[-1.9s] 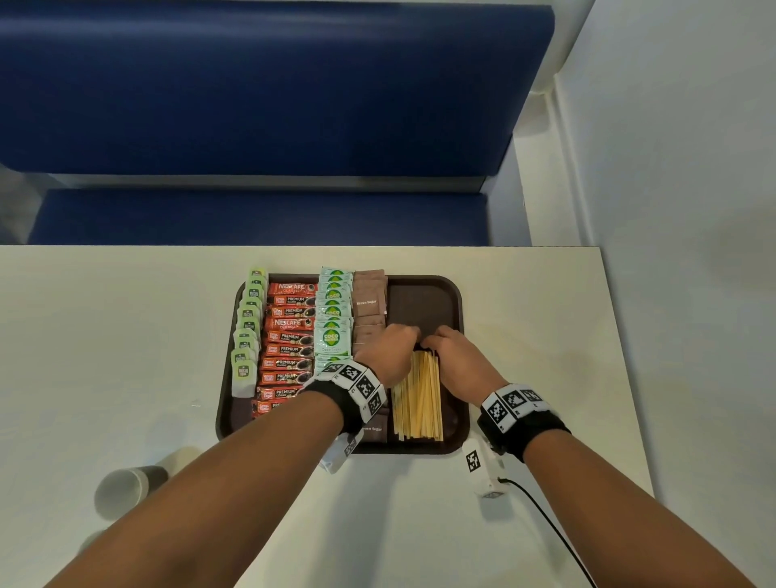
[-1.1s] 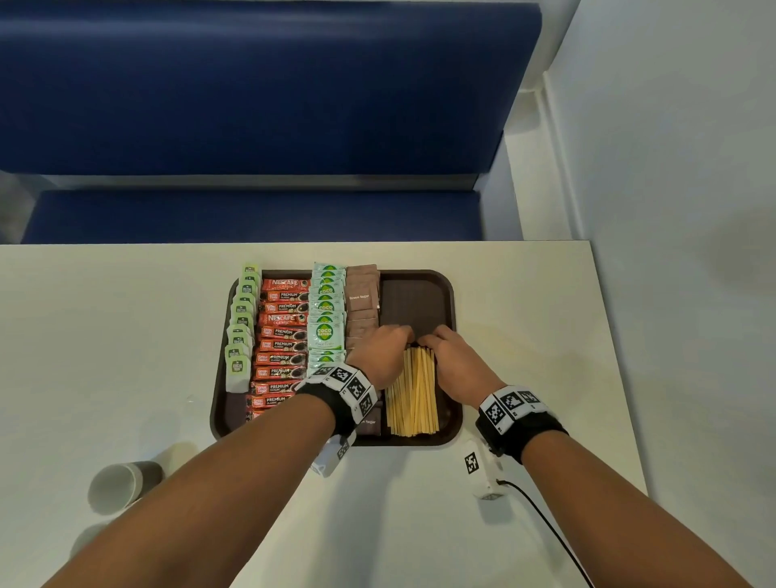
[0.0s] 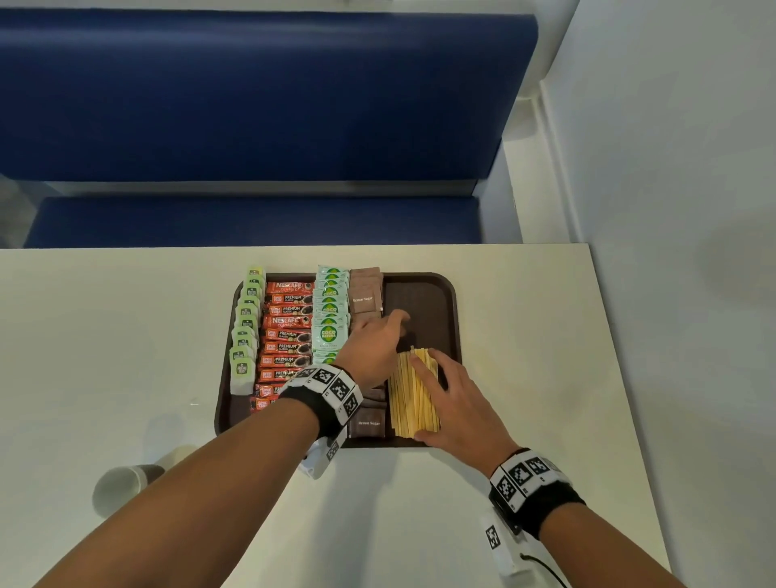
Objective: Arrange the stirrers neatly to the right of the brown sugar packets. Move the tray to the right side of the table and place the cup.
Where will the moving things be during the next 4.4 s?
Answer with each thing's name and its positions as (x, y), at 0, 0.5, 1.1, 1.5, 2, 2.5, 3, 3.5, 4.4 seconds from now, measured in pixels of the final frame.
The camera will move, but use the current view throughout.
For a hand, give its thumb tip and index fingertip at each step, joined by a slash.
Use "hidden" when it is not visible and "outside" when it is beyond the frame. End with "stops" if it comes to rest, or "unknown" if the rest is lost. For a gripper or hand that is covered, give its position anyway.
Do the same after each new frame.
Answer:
left hand: (384, 346)/(405, 316) (374, 346)/(391, 305) (378, 348)/(392, 310) (375, 346)/(393, 309) (380, 349)/(397, 314) (384, 356)/(405, 316) (389, 362)/(409, 324) (277, 317)/(275, 290) (239, 376)/(234, 373)
right hand: (411, 436)/(417, 354) (430, 360)/(435, 328) (431, 355)/(417, 333) (429, 357)/(412, 335) (434, 355)/(424, 332) (439, 361)/(425, 340) (439, 362)/(426, 340) (478, 357)/(481, 328) (463, 397)/(465, 363)

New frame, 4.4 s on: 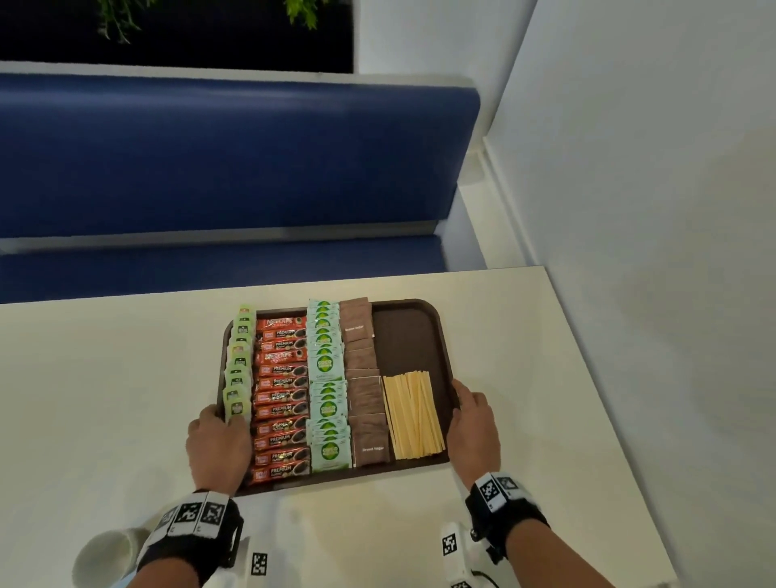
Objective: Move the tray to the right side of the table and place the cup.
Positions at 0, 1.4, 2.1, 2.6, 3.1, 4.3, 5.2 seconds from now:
bundle of wooden stirrers: (412, 415) (534, 365) (541, 365) (543, 365) stops
brown tray of packets: (337, 392) (464, 348) (469, 350) (470, 351) (483, 337) stops
paper cup: (108, 558) (108, 558) (108, 558) (108, 558) (108, 558) (108, 558) (279, 403)
paper cup: outside outside outside outside outside outside (244, 494)
left hand: (236, 416)/(228, 416) (385, 367)/(390, 358) (396, 366)/(396, 355) (399, 366)/(403, 354) (357, 403)/(353, 382) outside (275, 502)/(230, 475)
right hand: (460, 412)/(457, 380) (578, 371)/(578, 343) (578, 376)/(586, 343) (583, 375)/(585, 342) (532, 366)/(524, 358) (142, 569)/(59, 541) (290, 422)/(259, 384)

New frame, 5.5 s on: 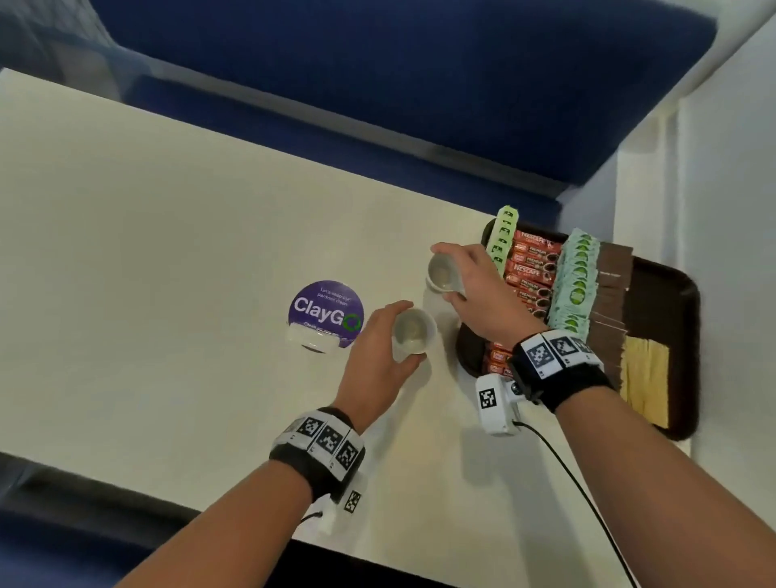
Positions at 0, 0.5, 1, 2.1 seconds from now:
paper cup: (413, 332) (441, 320) (444, 321) (447, 322)
left hand: (424, 355)/(408, 308) (457, 335)/(439, 300) (458, 337)/(443, 306) (456, 336)/(443, 310)
right hand: (449, 293)/(434, 248) (463, 294)/(448, 249) (469, 295)/(459, 239) (466, 290)/(459, 246)

